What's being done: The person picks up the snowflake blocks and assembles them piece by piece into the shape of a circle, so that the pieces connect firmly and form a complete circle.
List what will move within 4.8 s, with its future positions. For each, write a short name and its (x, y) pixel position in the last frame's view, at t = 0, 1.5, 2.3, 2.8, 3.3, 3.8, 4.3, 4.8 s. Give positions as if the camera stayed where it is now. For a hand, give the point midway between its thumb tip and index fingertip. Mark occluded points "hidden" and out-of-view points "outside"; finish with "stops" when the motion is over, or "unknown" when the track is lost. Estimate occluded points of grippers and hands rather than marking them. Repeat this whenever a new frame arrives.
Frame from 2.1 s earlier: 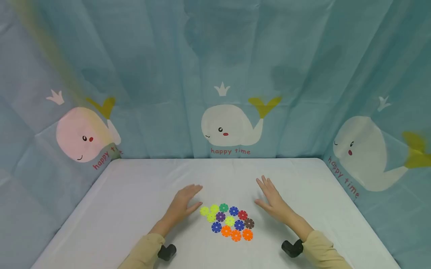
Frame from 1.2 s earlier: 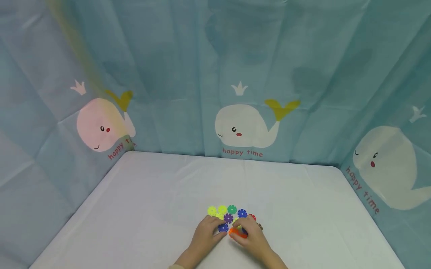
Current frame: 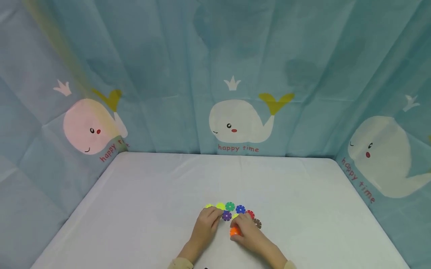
blue snowflake block: hidden (235, 208) (230, 198) (232, 199) (234, 201) (230, 200) (223, 202) (223, 202)
orange snowflake block: (234, 232) (242, 209) (240, 197) (241, 199) (240, 201) (237, 200) (230, 205) (231, 204)
yellow-green snowflake block: (235, 217) (235, 217) (235, 217) (235, 217) (235, 217) (235, 217) (237, 219) (239, 206)
left hand: (219, 216) (230, 211) (228, 201) (230, 202) (232, 205) (229, 204) (223, 206) (223, 206)
right hand: (226, 234) (240, 210) (238, 196) (238, 198) (236, 200) (235, 197) (232, 220) (235, 210)

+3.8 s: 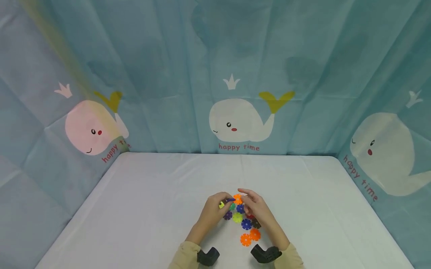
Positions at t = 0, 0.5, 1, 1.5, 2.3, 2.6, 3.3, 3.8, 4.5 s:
blue snowflake block: (230, 200) (223, 202) (223, 201) (225, 200) (223, 200) (225, 201) (226, 210) (226, 216) (223, 217)
orange snowflake block: (238, 200) (230, 204) (231, 203) (231, 202) (230, 203) (232, 203) (232, 207) (232, 210) (226, 208)
yellow-green snowflake block: (238, 217) (237, 218) (240, 205) (240, 203) (238, 203) (238, 201) (239, 203) (237, 204) (230, 201)
right hand: (236, 196) (232, 219) (235, 209) (236, 206) (235, 206) (235, 204) (236, 203) (235, 204) (238, 227)

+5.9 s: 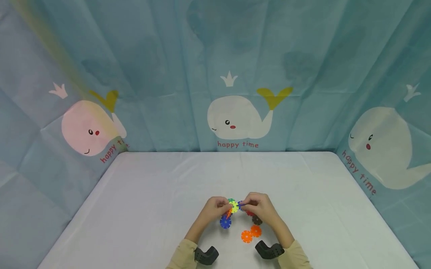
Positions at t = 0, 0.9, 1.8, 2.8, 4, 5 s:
blue snowflake block: (226, 222) (224, 222) (219, 221) (218, 224) (223, 238) (220, 234)
orange snowflake block: (229, 214) (227, 213) (223, 212) (222, 215) (224, 228) (221, 225)
yellow-green snowflake block: (233, 206) (231, 205) (229, 206) (228, 210) (226, 219) (222, 215)
blue snowflake block: (241, 205) (237, 202) (236, 204) (234, 206) (231, 213) (227, 209)
red snowflake block: (250, 213) (250, 209) (246, 202) (242, 204) (238, 207) (232, 203)
orange snowflake block: (246, 236) (246, 236) (246, 236) (246, 236) (246, 236) (241, 227)
right hand: (236, 208) (242, 209) (241, 201) (236, 204) (234, 208) (236, 231)

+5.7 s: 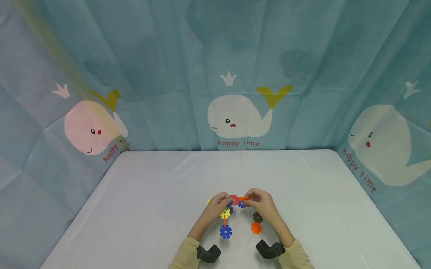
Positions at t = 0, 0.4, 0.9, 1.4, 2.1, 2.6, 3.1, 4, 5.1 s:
brown snowflake block: (257, 217) (257, 217) (257, 217) (258, 217) (252, 202) (250, 199) (250, 198) (247, 198) (242, 198)
right hand: (240, 202) (242, 205) (242, 206) (249, 214) (246, 201) (246, 196) (247, 196) (244, 197) (239, 198)

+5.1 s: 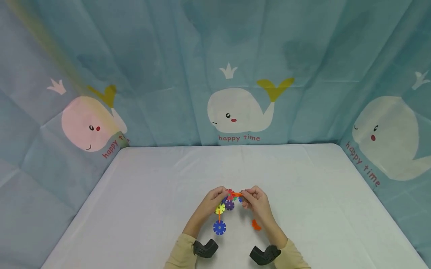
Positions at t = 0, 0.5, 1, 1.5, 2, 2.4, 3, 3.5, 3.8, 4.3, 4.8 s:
blue snowflake block: (220, 227) (222, 230) (230, 238) (235, 242) (228, 241) (228, 244) (235, 245) (236, 248) (234, 252) (232, 251) (237, 249)
orange snowflake block: (220, 217) (220, 220) (227, 228) (228, 235) (221, 233) (222, 236) (228, 238) (228, 240) (227, 243) (225, 242) (229, 241)
yellow-green snowflake block: (220, 208) (219, 211) (223, 219) (221, 228) (215, 226) (215, 228) (221, 230) stops
blue snowflake block: (224, 201) (222, 202) (225, 210) (220, 218) (214, 216) (215, 219) (221, 221) stops
red snowflake block: (230, 194) (227, 195) (228, 203) (218, 209) (212, 207) (214, 209) (219, 211) stops
orange snowflake block: (237, 194) (233, 193) (234, 198) (223, 201) (217, 199) (219, 202) (224, 203) stops
brown snowflake block: (243, 194) (240, 191) (240, 194) (228, 196) (222, 194) (225, 196) (229, 198) stops
yellow-green snowflake block: hidden hidden hidden hidden (220, 215) (222, 216) (238, 197) stops
left hand: (223, 198) (222, 197) (228, 200) (222, 200) (216, 197) (218, 200) (223, 201) (224, 204) stops
right hand: (240, 194) (238, 190) (239, 193) (229, 198) (215, 217) (216, 217) (235, 200) (234, 204) (234, 208) (233, 206) (253, 220)

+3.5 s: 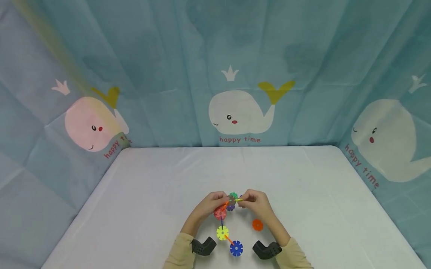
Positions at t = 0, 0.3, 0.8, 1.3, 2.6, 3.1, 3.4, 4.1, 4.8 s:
blue snowflake block: (236, 248) (235, 251) (233, 250) (237, 249) (244, 243) (244, 243) (245, 244) (250, 239) (256, 236)
orange snowflake block: (229, 240) (228, 243) (226, 242) (230, 241) (236, 237) (236, 237) (237, 238) (243, 237) (247, 235)
yellow-green snowflake block: (223, 233) (221, 235) (220, 233) (223, 233) (229, 231) (229, 232) (230, 233) (235, 234) (239, 233)
blue snowflake block: (222, 223) (221, 224) (220, 224) (222, 223) (227, 222) (227, 223) (228, 224) (231, 226) (234, 227)
red snowflake block: (220, 213) (219, 215) (219, 215) (220, 213) (224, 213) (224, 213) (225, 214) (227, 217) (229, 218)
orange snowflake block: (257, 225) (257, 225) (257, 225) (258, 224) (250, 194) (249, 194) (249, 194) (245, 194) (241, 192)
right hand: (235, 204) (235, 208) (234, 206) (254, 220) (242, 194) (242, 194) (241, 194) (239, 194) (224, 208)

